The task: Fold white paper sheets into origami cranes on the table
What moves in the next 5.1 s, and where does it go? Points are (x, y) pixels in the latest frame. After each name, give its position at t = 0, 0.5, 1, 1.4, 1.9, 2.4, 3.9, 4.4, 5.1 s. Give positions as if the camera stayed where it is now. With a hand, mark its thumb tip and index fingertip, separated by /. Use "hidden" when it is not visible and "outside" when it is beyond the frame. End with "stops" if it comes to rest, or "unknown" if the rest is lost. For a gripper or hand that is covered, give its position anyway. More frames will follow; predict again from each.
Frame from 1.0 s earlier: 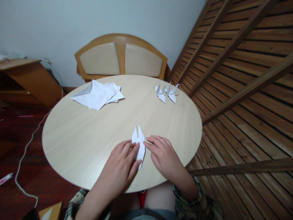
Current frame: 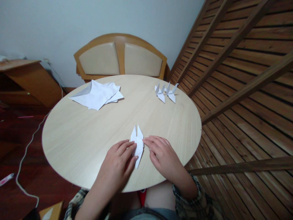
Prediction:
white origami crane: (138, 145) (138, 145) (141, 145) (143, 147) (144, 146) (144, 144) (139, 126) (140, 129) (142, 130)
left hand: (135, 156)/(138, 146) (135, 156)/(138, 147) (134, 158)/(142, 149) (136, 162)/(145, 153) (134, 159)/(139, 144) (135, 162)/(144, 149) (137, 114)/(134, 121) (134, 114)/(134, 112) (134, 119)/(131, 116)
right hand: (152, 149)/(140, 141) (153, 147)/(143, 141) (150, 146)/(144, 142) (148, 148)/(149, 149) (149, 148)/(150, 150) (148, 147)/(152, 148) (131, 123)/(133, 120) (133, 129)/(132, 126) (134, 132)/(135, 128)

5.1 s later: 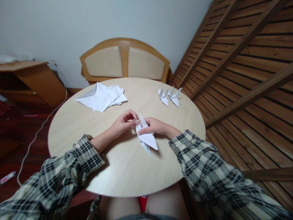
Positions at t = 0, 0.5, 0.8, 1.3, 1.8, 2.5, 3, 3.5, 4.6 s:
white origami crane: (145, 134) (145, 132) (145, 132) (147, 130) (147, 130) (139, 121) (142, 113) (138, 118) (138, 123)
left hand: (138, 122)/(135, 119) (138, 120)/(135, 120) (137, 121)/(135, 121) (138, 121)/(137, 119) (139, 121)/(136, 125) (130, 110)/(131, 115) (136, 113)/(133, 124) (136, 116)/(136, 120) (135, 117)/(132, 125)
right hand: (138, 135)/(138, 131) (137, 123)/(138, 127) (137, 118)/(141, 124) (138, 116)/(140, 120) (138, 117)/(141, 122) (138, 116)/(142, 120) (144, 109)/(147, 111) (141, 114)/(146, 116) (142, 112)/(148, 122)

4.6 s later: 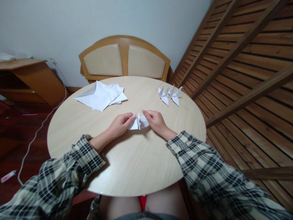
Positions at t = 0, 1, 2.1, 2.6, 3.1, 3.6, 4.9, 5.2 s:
white origami crane: (139, 122) (138, 125) (138, 117) (138, 117) (138, 121) (136, 115) (155, 95) (155, 94)
left hand: (136, 117)/(132, 124) (134, 119)/(129, 125) (132, 113)/(128, 121) (132, 113)/(128, 121) (133, 115)/(128, 123) (127, 111)/(125, 116) (128, 111)/(128, 114) (127, 103)/(128, 105)
right hand: (142, 111)/(149, 121) (142, 112)/(149, 121) (146, 107)/(153, 117) (146, 108)/(153, 117) (145, 109)/(153, 119) (146, 109)/(149, 116) (157, 100)/(159, 99) (158, 100)/(159, 99)

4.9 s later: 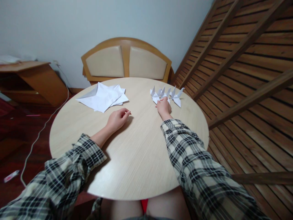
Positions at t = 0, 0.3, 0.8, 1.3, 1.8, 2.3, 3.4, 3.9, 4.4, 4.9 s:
creased white paper sheet: (99, 97) (99, 97) (99, 97) (99, 97) (97, 96) (96, 96) (137, 92) (139, 103) (142, 112) (141, 111)
left hand: (129, 112)/(130, 115) (129, 104)/(129, 106) (113, 96)/(115, 98) (100, 94)/(103, 96) (115, 102)/(112, 99) (111, 101)/(111, 101) (122, 90)/(127, 89) (123, 100)/(123, 103) (128, 108)/(129, 108) (127, 113)/(130, 110)
right hand: (159, 101)/(161, 100) (159, 101)/(161, 100) (164, 101)/(165, 100) (165, 99)/(164, 98) (167, 97)/(167, 97) (168, 97)/(168, 97) (158, 90)/(150, 95) (152, 100)/(151, 98) (151, 101)/(149, 101) (151, 101)/(147, 101)

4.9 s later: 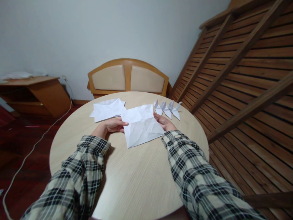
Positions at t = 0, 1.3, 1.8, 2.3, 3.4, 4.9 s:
creased white paper sheet: (141, 124) (139, 123) (138, 122) (137, 123) (139, 119) (137, 127)
left hand: (127, 126)/(130, 122) (127, 124)/(127, 119) (126, 123)/(128, 118) (124, 123)/(127, 118) (127, 121)/(126, 118) (129, 121)/(132, 121)
right hand: (150, 114)/(147, 113) (149, 121)/(145, 115) (150, 122)/(147, 116) (150, 122)/(147, 116) (150, 121)/(148, 115) (147, 120)/(145, 117)

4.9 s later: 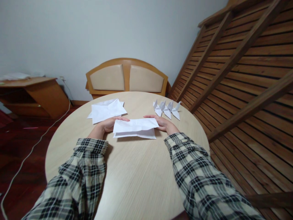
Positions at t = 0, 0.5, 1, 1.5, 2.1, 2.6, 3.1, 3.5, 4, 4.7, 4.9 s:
creased white paper sheet: (136, 128) (138, 129) (137, 132) (137, 133) (136, 136) (137, 131) (137, 126) (138, 134) (138, 134) (137, 133) (136, 130)
left hand: (128, 122)/(130, 122) (121, 128)/(128, 121) (130, 125)/(132, 125) (131, 130)/(133, 131) (133, 128)/(132, 130) (130, 123)/(131, 125) (119, 108)/(112, 115) (136, 122)/(136, 124) (139, 125)/(137, 128) (139, 123)/(136, 127) (137, 122)/(135, 124)
right hand: (146, 121)/(144, 118) (149, 122)/(149, 120) (149, 125)/(147, 124) unknown

